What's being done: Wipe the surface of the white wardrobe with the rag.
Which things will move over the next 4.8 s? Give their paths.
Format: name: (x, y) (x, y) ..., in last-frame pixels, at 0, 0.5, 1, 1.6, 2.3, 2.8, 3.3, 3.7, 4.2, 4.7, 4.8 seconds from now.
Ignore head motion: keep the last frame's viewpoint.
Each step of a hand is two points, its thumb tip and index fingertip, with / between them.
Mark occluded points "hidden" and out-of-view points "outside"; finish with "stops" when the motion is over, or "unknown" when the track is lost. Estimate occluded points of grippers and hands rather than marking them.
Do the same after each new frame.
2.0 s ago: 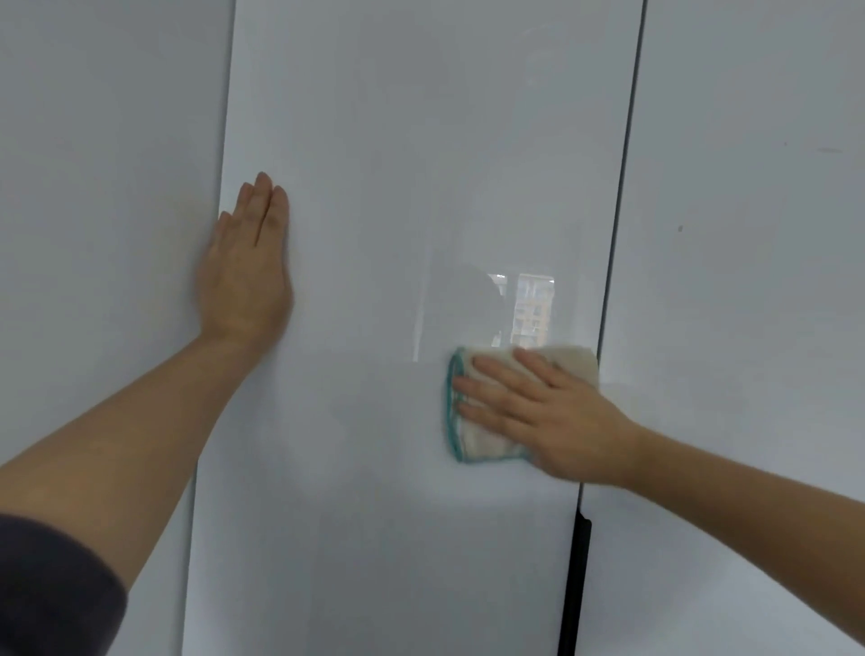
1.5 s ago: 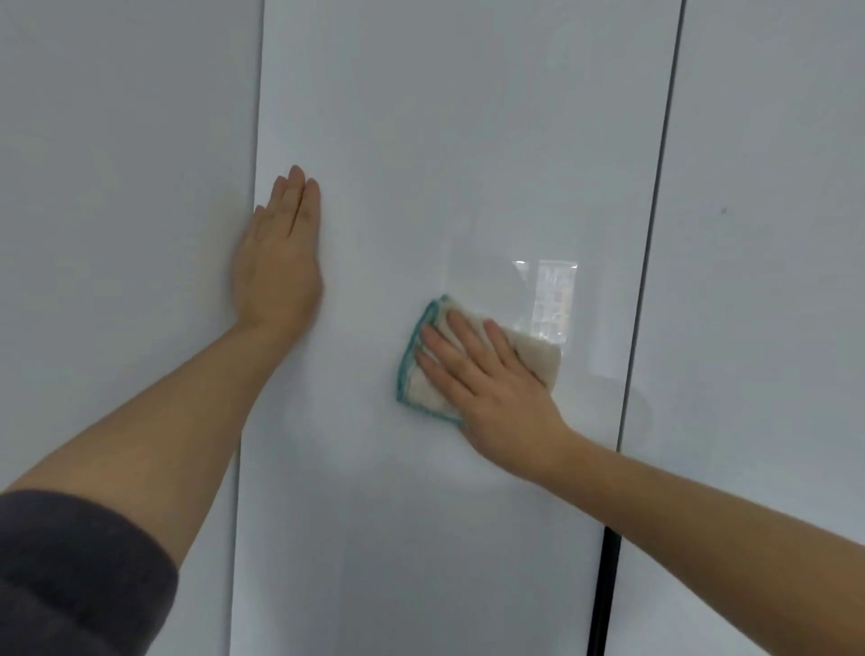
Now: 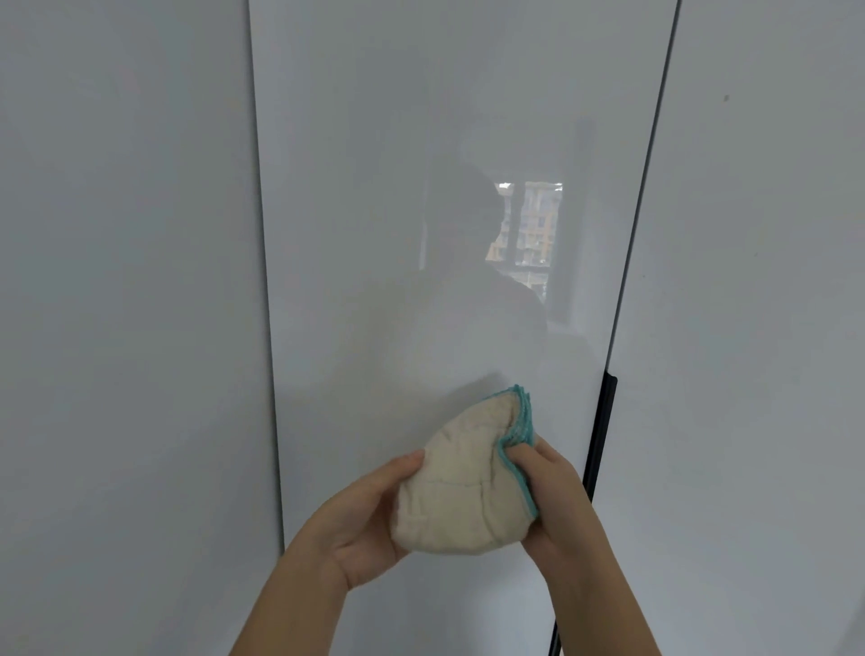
cream rag with teal trim: (468, 476) (373, 438) (288, 315) (302, 326) (458, 358) (494, 354) (522, 361) (528, 364) (547, 384) (497, 393) (470, 398)
left hand: (429, 461)/(460, 464) (351, 409)/(367, 399) (313, 311)/(301, 316) (358, 344)/(312, 301) (497, 374)/(494, 329) (533, 375)/(532, 338) (563, 375)/(572, 336) (558, 369)/(568, 328) (576, 385)/(576, 348) (513, 398)/(516, 359) (488, 403)/(487, 364)
right hand: (496, 453)/(480, 441) (523, 447)/(509, 422) (587, 324)/(569, 310) (593, 322)/(579, 318) (640, 321)/(621, 315) (616, 381)/(623, 386) (612, 390)/(619, 395) (612, 391)/(615, 398) stops

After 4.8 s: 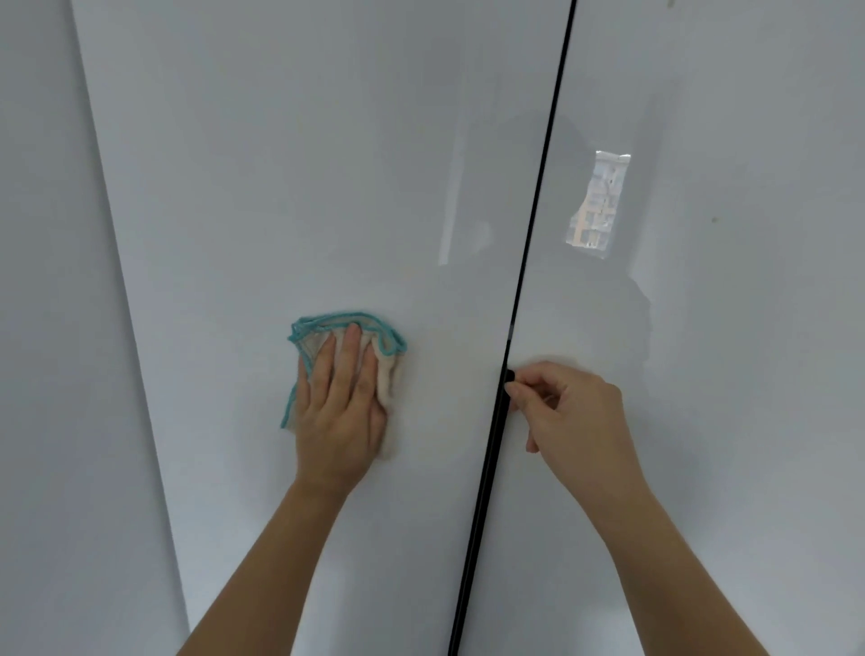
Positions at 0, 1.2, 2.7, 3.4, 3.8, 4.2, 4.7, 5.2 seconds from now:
cream rag with teal trim: (343, 377) (166, 352) (429, 408) (440, 403) (360, 420) (254, 418) (174, 414) (306, 437)
left hand: (369, 386)/(368, 340) (169, 369)/(162, 328) (449, 425)/(458, 375) (464, 423)/(480, 382) (369, 442)/(391, 405) (265, 443)/(271, 406) (191, 433)/(188, 400) (345, 448)/(326, 410)

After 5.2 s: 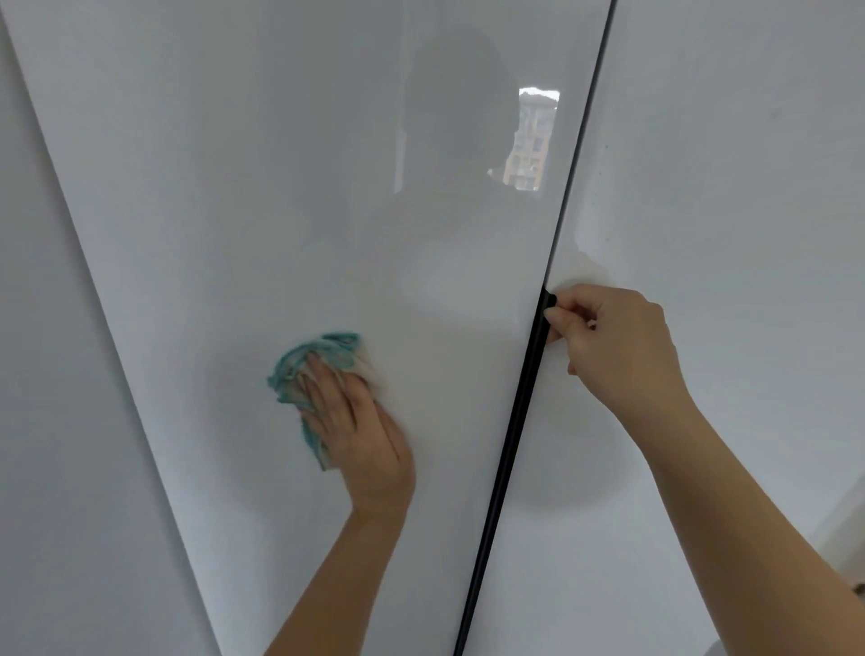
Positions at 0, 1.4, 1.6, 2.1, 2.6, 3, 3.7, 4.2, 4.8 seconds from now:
cream rag with teal trim: (323, 388) (446, 436) (444, 435) (442, 435) (440, 441) (368, 434) (365, 433) (297, 445) (176, 423)
left hand: (367, 396)/(341, 358) (446, 464)/(485, 433) (440, 463)/(482, 431) (446, 468)/(482, 434) (452, 476)/(484, 435) (382, 466)/(403, 415) (377, 464)/(399, 419) (308, 468)/(319, 420) (194, 442)/(173, 393)
right hand: (556, 308)/(548, 329) (550, 343)/(535, 352) (537, 371)/(525, 387) (528, 409)/(522, 415) (528, 460)/(516, 450) (479, 464)/(461, 445) (450, 434)/(434, 434) (531, 447)/(520, 427) (521, 448)/(516, 423)

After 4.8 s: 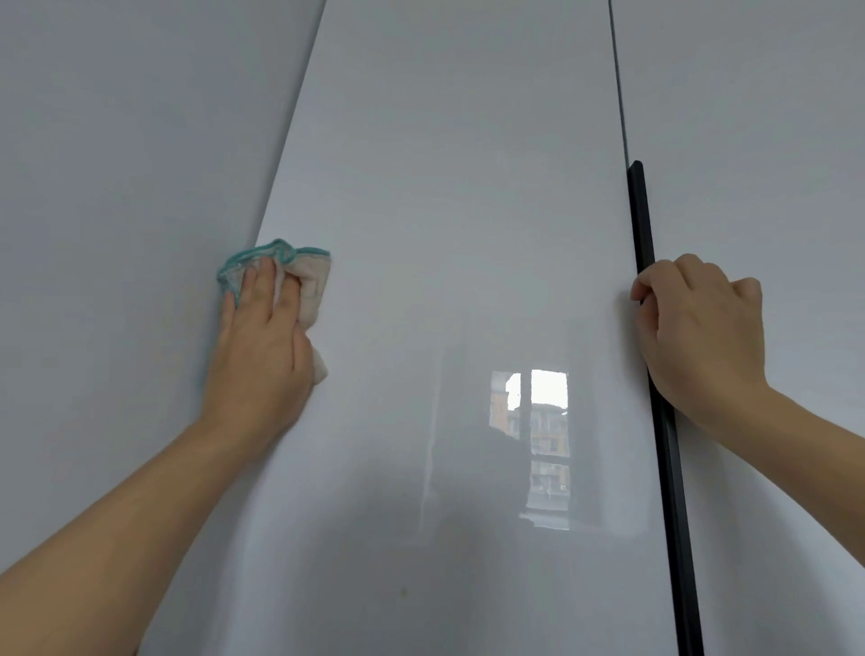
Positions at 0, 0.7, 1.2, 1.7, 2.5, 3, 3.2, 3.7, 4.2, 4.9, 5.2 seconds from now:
cream rag with teal trim: (274, 304) (448, 355) (547, 401) (588, 457) (291, 427) (228, 440) (284, 478) (536, 574) (572, 620) (596, 655) outside
left hand: (283, 326)/(284, 279) (476, 399)/(482, 327) (576, 462)/(592, 383) (609, 535)/(634, 447) (292, 469)/(306, 408) (241, 482)/(251, 413) (301, 529)/(307, 452) outside/(579, 554) outside/(614, 596) outside/(649, 627) outside/(540, 624)
right hand: (664, 297)/(646, 298) (645, 297)/(632, 294) (649, 284)/(637, 274) (655, 286)/(638, 276) (636, 282)/(653, 298) (644, 284)/(647, 301) (643, 284)/(647, 301) (645, 283)/(647, 296) (645, 378)/(649, 402) (643, 400)/(647, 420) (649, 403)/(652, 418)

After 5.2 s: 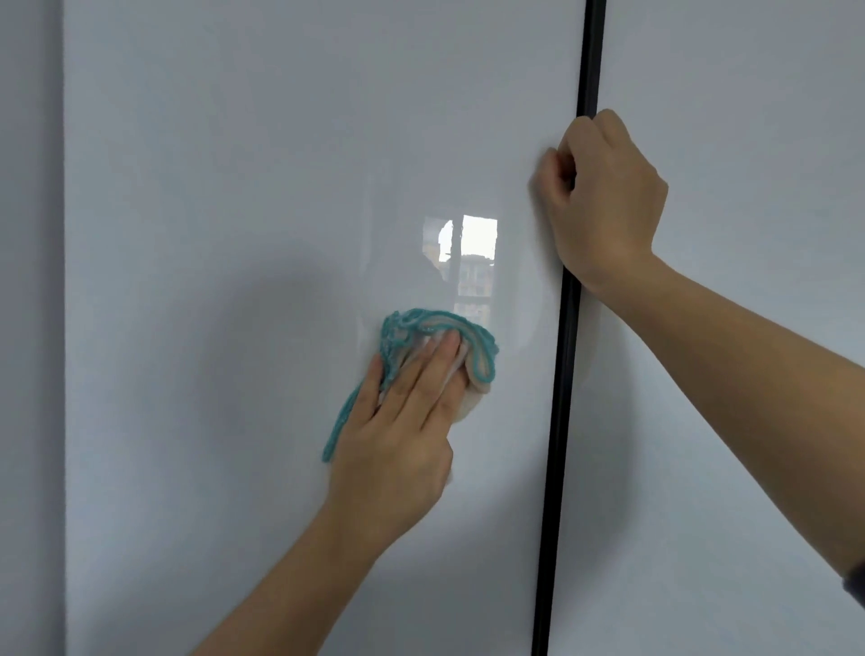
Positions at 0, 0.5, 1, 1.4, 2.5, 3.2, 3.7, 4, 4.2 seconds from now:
cream rag with teal trim: (418, 375) (172, 365) (122, 395) (383, 455) (293, 503) (98, 508) (277, 505) (421, 526) (497, 553)
left hand: (420, 421)/(451, 348) (189, 400)/(190, 339) (146, 427)/(147, 377) (401, 499)/(413, 422) (314, 547)/(316, 481) (130, 538)/(125, 506) (310, 537)/(301, 478) (441, 571)/(452, 499) (504, 598)/(523, 537)
right hand: (571, 155)/(571, 174) (572, 158)/(574, 175) (569, 155)/(570, 172) (573, 155)/(571, 168) (573, 162)/(571, 175) (553, 306)/(554, 327) stops

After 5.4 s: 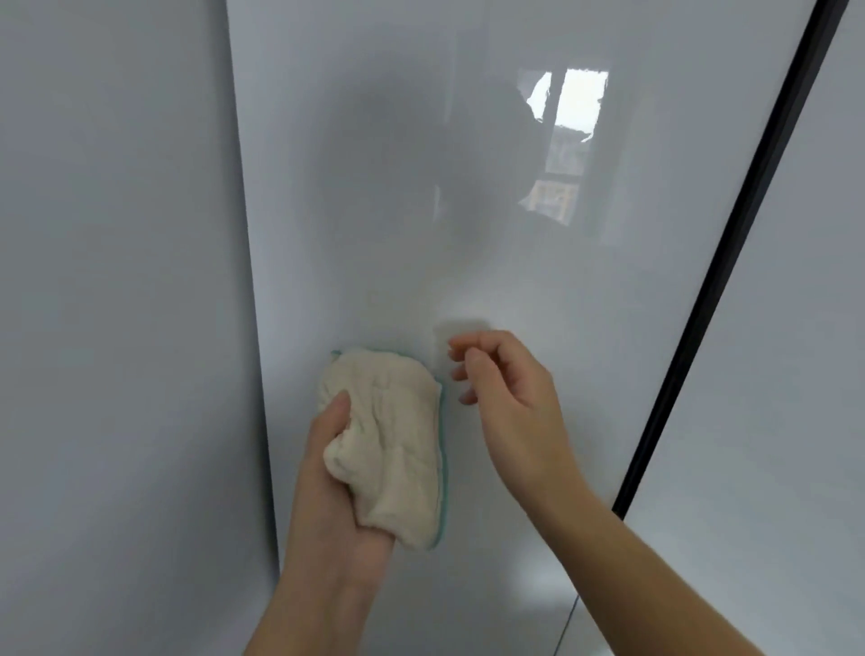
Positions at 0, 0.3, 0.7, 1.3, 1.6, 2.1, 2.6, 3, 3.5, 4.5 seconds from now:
cream rag with teal trim: (387, 444) (371, 461) (414, 454) (293, 221) (306, 315) (312, 398) (312, 462) (313, 479) (314, 481) (329, 489)
left hand: (360, 399)/(399, 371) (345, 435)/(359, 401) (336, 429)/(340, 406) (230, 404)/(219, 337) (200, 416)/(222, 341) (232, 519)/(243, 438) (261, 540)/(263, 481) (276, 543)/(280, 495) (288, 469)/(290, 474) (299, 447)/(308, 459)
right hand: (468, 353)/(447, 350) (402, 430)/(380, 447) (422, 421)/(398, 412) (311, 256)/(293, 209) (320, 349)/(284, 304) (320, 427)/(288, 383) (323, 486)/(288, 449) (323, 496)/(299, 473) (342, 493)/(340, 495) (372, 457)/(341, 511)

